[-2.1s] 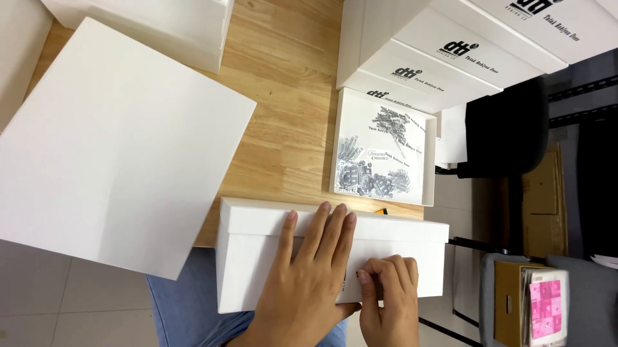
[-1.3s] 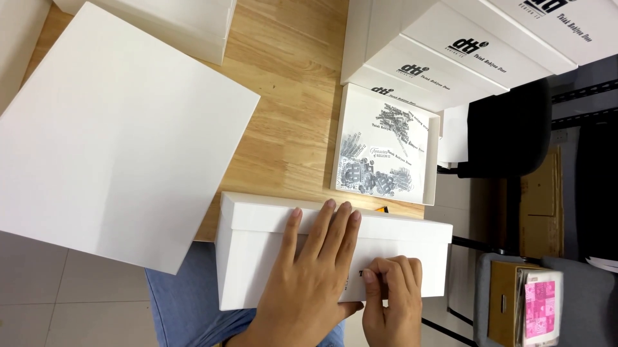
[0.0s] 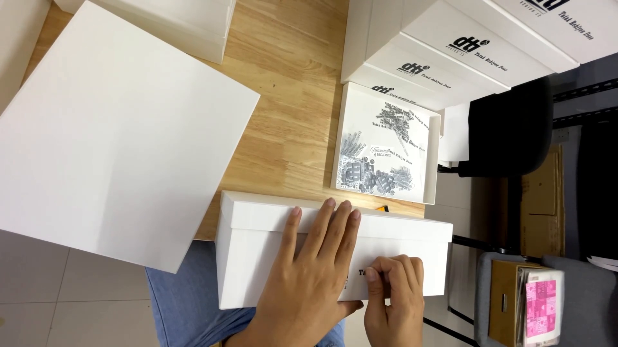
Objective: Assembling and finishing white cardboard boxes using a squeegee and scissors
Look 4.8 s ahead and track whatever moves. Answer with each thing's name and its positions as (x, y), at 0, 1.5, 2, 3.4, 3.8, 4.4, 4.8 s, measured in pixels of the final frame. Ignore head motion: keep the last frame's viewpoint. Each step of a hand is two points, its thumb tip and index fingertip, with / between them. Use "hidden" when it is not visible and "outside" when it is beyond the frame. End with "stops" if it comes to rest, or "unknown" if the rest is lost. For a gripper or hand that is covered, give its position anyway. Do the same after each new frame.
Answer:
white lidded cardboard box with black lettering: (334, 254) (335, 255) (335, 254) (342, 255) (347, 257) (364, 259) (365, 259)
left hand: (363, 301)/(356, 212) (359, 302)/(356, 213) (360, 301)/(355, 213) (364, 299)/(360, 213) (367, 298)/(367, 215) (396, 307)/(373, 273) (369, 275)/(375, 268)
right hand: (375, 269)/(370, 276) (376, 269)/(371, 276) (376, 269)/(370, 276) (380, 270)/(376, 275) (379, 268)/(377, 276) (384, 265)/(382, 273) (389, 266)/(385, 272)

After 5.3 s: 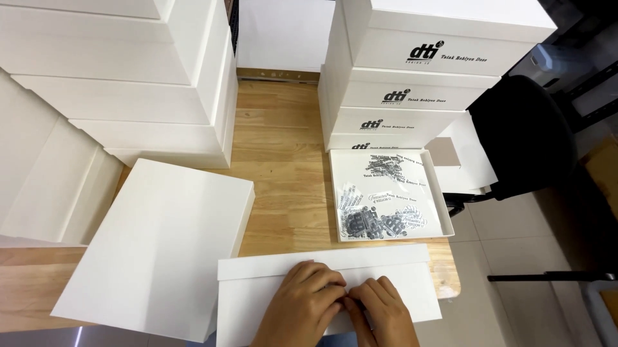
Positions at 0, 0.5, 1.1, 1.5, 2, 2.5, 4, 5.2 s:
white lidded cardboard box with black lettering: (326, 294) (319, 285) (317, 282) (318, 282) (320, 282) (316, 289) (300, 290) (298, 290)
left hand: (342, 300)/(342, 296) (341, 298)/(339, 295) (341, 293)/(337, 292) (339, 294)/(336, 290) (345, 294)/(342, 285) (310, 282)/(324, 245) (307, 279)/(314, 250) (305, 279)/(312, 250)

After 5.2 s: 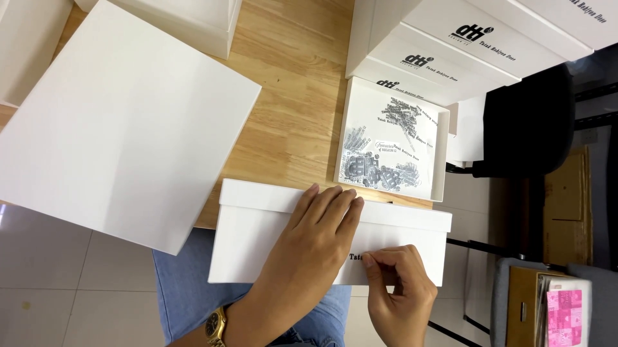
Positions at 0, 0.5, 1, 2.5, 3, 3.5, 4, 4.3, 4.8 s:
white lidded cardboard box with black lettering: (330, 240) (330, 240) (330, 240) (334, 238) (338, 238) (346, 240) (359, 231) (366, 232) (371, 254)
clear sticker transfer film: hidden hidden hidden (374, 257) (376, 257) (383, 256) (390, 254) (396, 252) (397, 268)
left hand: (340, 230)/(358, 200) (341, 230)/(358, 200) (339, 230)/(358, 200) (339, 230)/(359, 200) (341, 228)/(362, 200) (363, 247)/(372, 203) (359, 247)/(373, 202) (356, 241)/(378, 198) (373, 236)/(385, 201)
right hand: (369, 255)/(369, 265) (368, 255)/(367, 264) (369, 255)/(368, 263) (376, 255)/(375, 265) (378, 253)/(378, 265) (382, 253)/(384, 264) (393, 245)/(394, 256) (397, 244)/(398, 256) (399, 267)/(396, 269)

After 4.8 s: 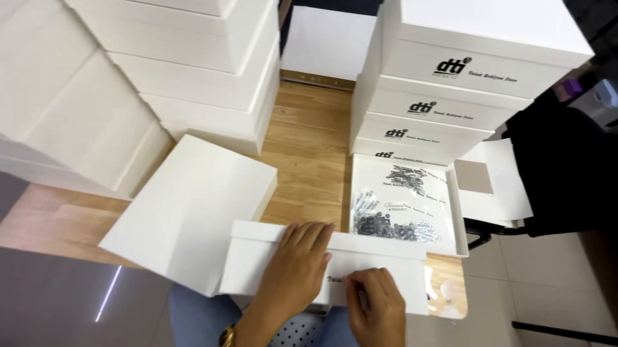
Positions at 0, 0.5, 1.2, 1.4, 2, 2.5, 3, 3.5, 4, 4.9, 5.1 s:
white lidded cardboard box with black lettering: (326, 269) (314, 270) (310, 267) (311, 267) (309, 265) (307, 263) (305, 258) (307, 257) (307, 257) (316, 262) (316, 262)
clear sticker transfer film: (349, 280) (339, 281) (336, 282) (337, 281) (339, 279) (338, 275) (340, 271) (340, 275) (337, 281) (343, 278) (344, 278)
left hand: (329, 256)/(334, 227) (320, 257)/(325, 229) (317, 257)/(322, 229) (319, 258)/(322, 229) (318, 257)/(322, 226) (318, 254)/(321, 225) (317, 251)/(321, 221) (318, 252)/(321, 221) (317, 251)/(321, 221) (322, 251)/(327, 224) (322, 252)/(327, 225)
right hand: (350, 279)/(349, 282) (339, 281)/(341, 278) (338, 278)/(338, 287) (337, 278)/(338, 287) (341, 275)/(341, 284) (342, 270)/(341, 276) (343, 267)/(345, 275) (342, 271)/(345, 283) (336, 277)/(343, 288) (340, 272)/(351, 290) (341, 273)/(350, 290)

